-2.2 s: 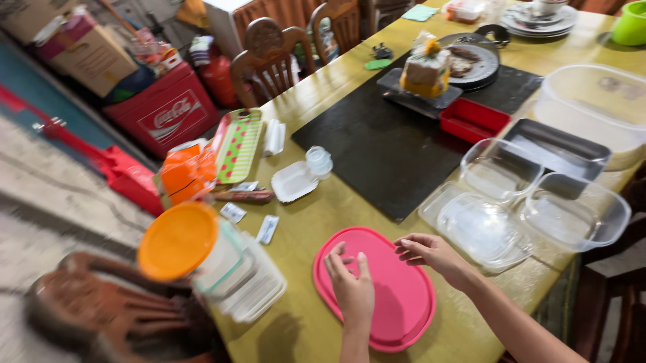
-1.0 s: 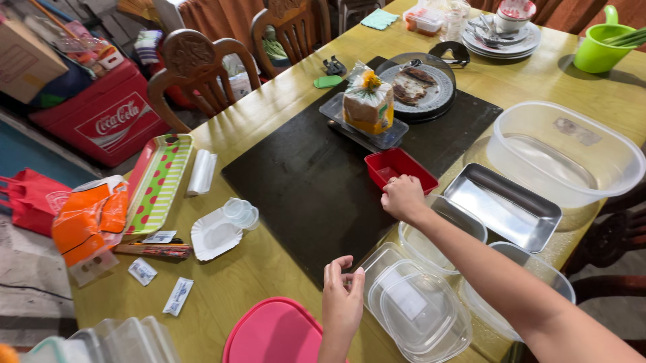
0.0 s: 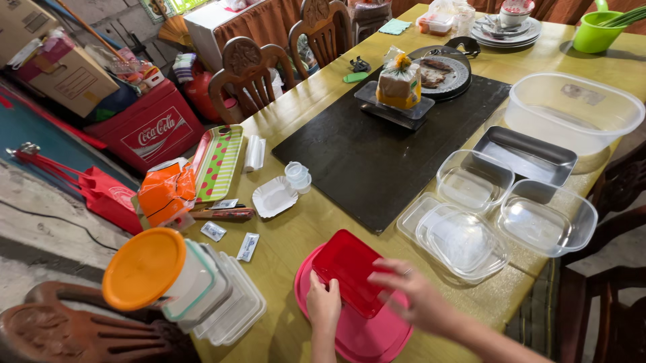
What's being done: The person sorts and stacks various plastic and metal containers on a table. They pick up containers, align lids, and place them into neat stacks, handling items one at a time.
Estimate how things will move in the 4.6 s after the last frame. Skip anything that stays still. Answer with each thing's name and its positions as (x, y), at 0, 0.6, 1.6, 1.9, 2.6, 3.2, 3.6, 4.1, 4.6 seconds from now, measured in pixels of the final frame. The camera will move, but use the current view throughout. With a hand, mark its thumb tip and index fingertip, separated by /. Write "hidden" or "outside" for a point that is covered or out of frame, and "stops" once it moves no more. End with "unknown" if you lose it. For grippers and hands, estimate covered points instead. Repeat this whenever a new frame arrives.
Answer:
red rectangular container: (352, 272) (339, 283) (345, 285) (345, 285) (357, 294) (353, 298) (358, 300) (355, 300) (353, 291)
clear lid with red checkered label: hidden hidden (429, 254) (441, 264) (360, 283) (359, 292) (361, 291) (359, 294) (355, 291)
clear rectangular lid: (442, 232) (436, 225) (444, 218) (437, 219) (444, 233) stops
small clear rounded square lid: (453, 238) (451, 229) (456, 222) (451, 221) (457, 236) stops
larger clear rounded square lid: (465, 245) (462, 236) (469, 226) (463, 225) (470, 244) stops
left hand: (333, 283)/(312, 272) (377, 260)/(358, 251) (429, 281)/(432, 276) (410, 267)/(415, 262) (317, 276)/(312, 278) (346, 246)/(342, 251) stops
right hand: (385, 299)/(373, 280) (437, 262)/(443, 236) (451, 244)/(451, 221) (453, 245)/(463, 222) (384, 269)/(377, 264) (375, 278)/(376, 272) (376, 273)/(375, 272) (373, 280)/(371, 268) (336, 321)/(356, 268)

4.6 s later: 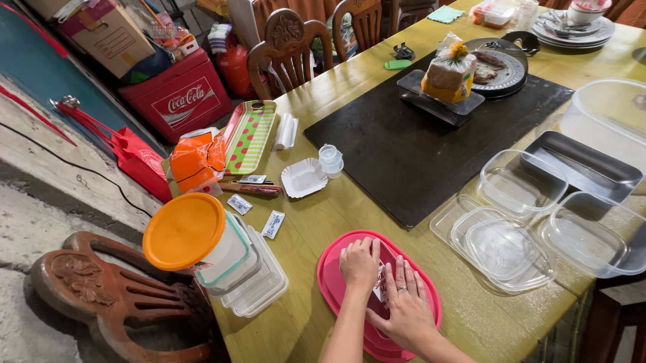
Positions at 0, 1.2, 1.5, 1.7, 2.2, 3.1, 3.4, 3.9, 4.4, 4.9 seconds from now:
red rectangular container: (385, 283) (392, 266) (395, 268) (395, 269) (393, 266) (385, 267) (368, 283) (326, 317) (341, 317) (341, 317)
clear lid with red checkered label: (383, 283) (392, 263) (394, 264) (392, 266) (392, 263) (384, 266) (367, 281) (320, 318) (331, 319) (331, 319)
stack of plastic containers with orange top lid: (217, 253) (217, 253) (217, 253) (217, 253) (217, 253) (217, 253) (217, 253) (217, 253) (238, 248) (235, 235)
left hand: (377, 239)/(371, 245) (387, 256)/(381, 235) (383, 257)/(373, 241) (385, 268)/(371, 245) (387, 264)/(372, 243) (391, 297)/(377, 306) (346, 309)/(346, 313) (280, 344)/(283, 350) (247, 281)/(256, 276) (239, 268)/(250, 261)
right hand: (364, 310)/(390, 260) (393, 266)/(400, 238) (393, 268)/(404, 240) (394, 269)/(405, 239) (396, 269)/(406, 239) (403, 271)/(412, 246) (397, 280)/(392, 277) (332, 319)/(333, 315) (302, 242)/(300, 248) (292, 239)/(285, 243)

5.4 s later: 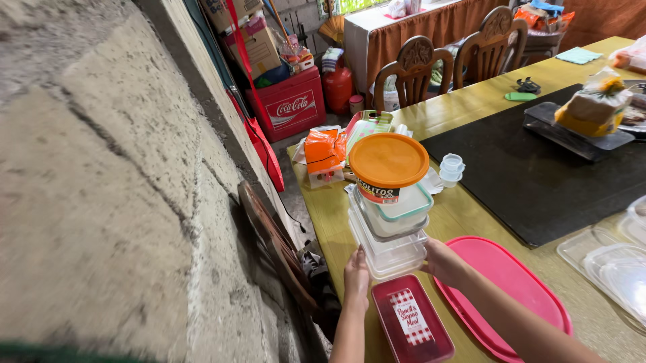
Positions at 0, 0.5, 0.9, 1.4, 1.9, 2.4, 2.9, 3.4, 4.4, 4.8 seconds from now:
red rectangular container: (411, 321) (411, 321) (411, 321) (411, 321) (412, 346) (387, 309) (371, 282) (372, 236) stops
stack of plastic containers with orange top lid: (390, 205) (431, 268) (444, 303) (428, 304) (420, 292) (382, 242) (361, 214) (339, 199) stops
left hand: (360, 249)/(362, 250) (386, 304)/(389, 296) (392, 332)/(400, 328) (385, 329)/(391, 322) (383, 333)/(391, 332) (360, 291)/(366, 291) (343, 262)/(350, 264) (343, 277)/(340, 277) (562, 286)/(561, 285) (603, 281)/(600, 281)
right hand: (418, 234)/(404, 236) (452, 293)/(433, 289) (466, 316)/(442, 317) (459, 312)/(436, 312) (465, 336)/(445, 332) (426, 284)/(411, 283) (401, 256)/(389, 255) (405, 258)/(390, 262) outside outside

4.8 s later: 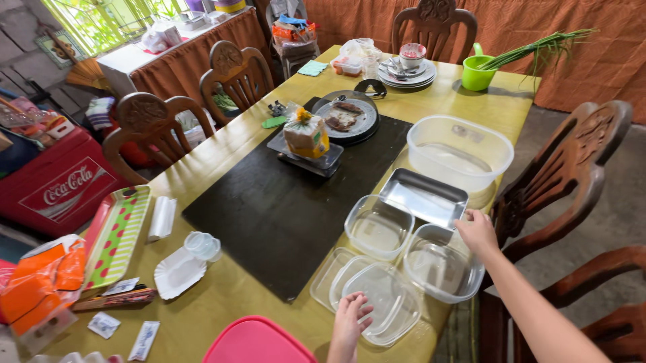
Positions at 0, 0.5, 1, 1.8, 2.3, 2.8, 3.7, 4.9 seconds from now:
rectangular metal tray: (424, 199) (435, 190) (407, 181) outside outside outside outside outside
clear rectangular lid: (353, 288) (353, 288) (353, 288) (360, 293) (357, 300) (281, 337) outside outside
small clear rounded square lid: (368, 294) (368, 294) (368, 294) (368, 294) (367, 310) (274, 355) (268, 339) (268, 339)
left hand: (358, 299)/(361, 295) (351, 290)/(354, 289) (345, 292)/(351, 288) outside outside outside outside (247, 355)/(236, 336)
right hand: (455, 222)/(467, 212) (461, 210)/(460, 216) (446, 205)/(444, 208) (338, 324)/(340, 306) (331, 314)/(328, 300) (282, 321)/(286, 322) (277, 343)/(282, 336) (254, 353)/(255, 325)

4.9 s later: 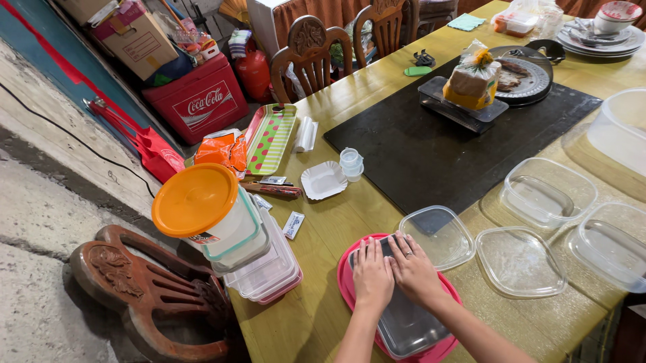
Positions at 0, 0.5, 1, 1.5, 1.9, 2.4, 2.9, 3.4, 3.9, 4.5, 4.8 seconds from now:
rectangular metal tray: (400, 300) (402, 296) (397, 295) (397, 295) (397, 293) (404, 282) (420, 332) (427, 325) (432, 298) (421, 278) (421, 274)
clear rectangular lid: (400, 299) (402, 296) (397, 294) (397, 292) (397, 289) (403, 278) (419, 329) (426, 323) (431, 296) (421, 277) (421, 273)
left hand: (387, 258)/(376, 241) (389, 262)/(376, 240) (391, 270)/(374, 248) (397, 299)/(378, 282) (384, 296)/(358, 284) (378, 282)/(361, 279) (424, 278)/(391, 257) (424, 279)/(384, 278) (428, 260)/(404, 264) (394, 234)/(379, 241) (379, 233)/(375, 242)
right hand: (391, 260)/(392, 238) (392, 261)/(394, 237) (401, 286)/(407, 257) (405, 288)/(411, 259) (411, 294)/(430, 264) (441, 270)/(434, 268) (428, 290)/(425, 275) (429, 284)/(431, 271) (432, 232)/(441, 233) (459, 211)/(443, 230) (467, 206)/(444, 230)

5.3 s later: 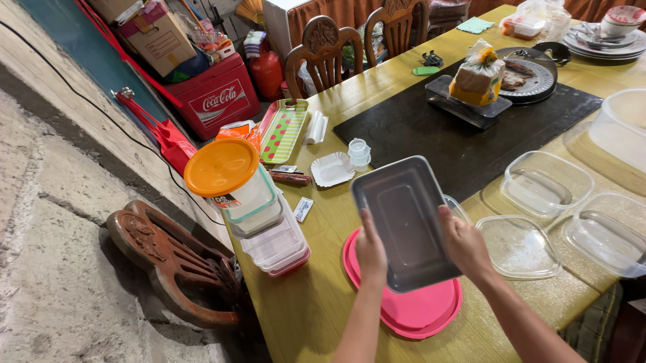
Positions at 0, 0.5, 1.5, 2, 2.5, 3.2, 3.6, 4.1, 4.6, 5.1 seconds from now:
rectangular metal tray: (406, 224) (375, 228) (326, 212) (320, 211) stops
clear rectangular lid: (406, 224) (374, 227) (326, 210) (320, 210) stops
small clear rounded square lid: (456, 213) (456, 213) (456, 213) (426, 212) (453, 205) (544, 159) outside outside outside (591, 104)
small clear square container: (546, 184) (546, 184) (546, 184) (546, 184) (546, 184) (546, 184) (546, 184) (535, 180) (526, 175) (445, 235)
left hand: (364, 213)/(370, 221) (354, 247)/(369, 263) (344, 280)/(348, 282) (357, 285)/(347, 276) (358, 290)/(347, 281) (447, 236)/(434, 231) (479, 223)/(473, 219) (513, 183)/(504, 178) (504, 181)/(493, 172) (416, 248)/(401, 237)
right hand: (445, 210)/(448, 243) (407, 248)/(405, 245) (355, 217)/(353, 223) (429, 259)/(431, 249) (441, 249)/(439, 244) (529, 218)/(521, 221) (560, 207)/(554, 198) (564, 165)/(561, 163) (555, 161)/(554, 156) (474, 224)/(472, 213)

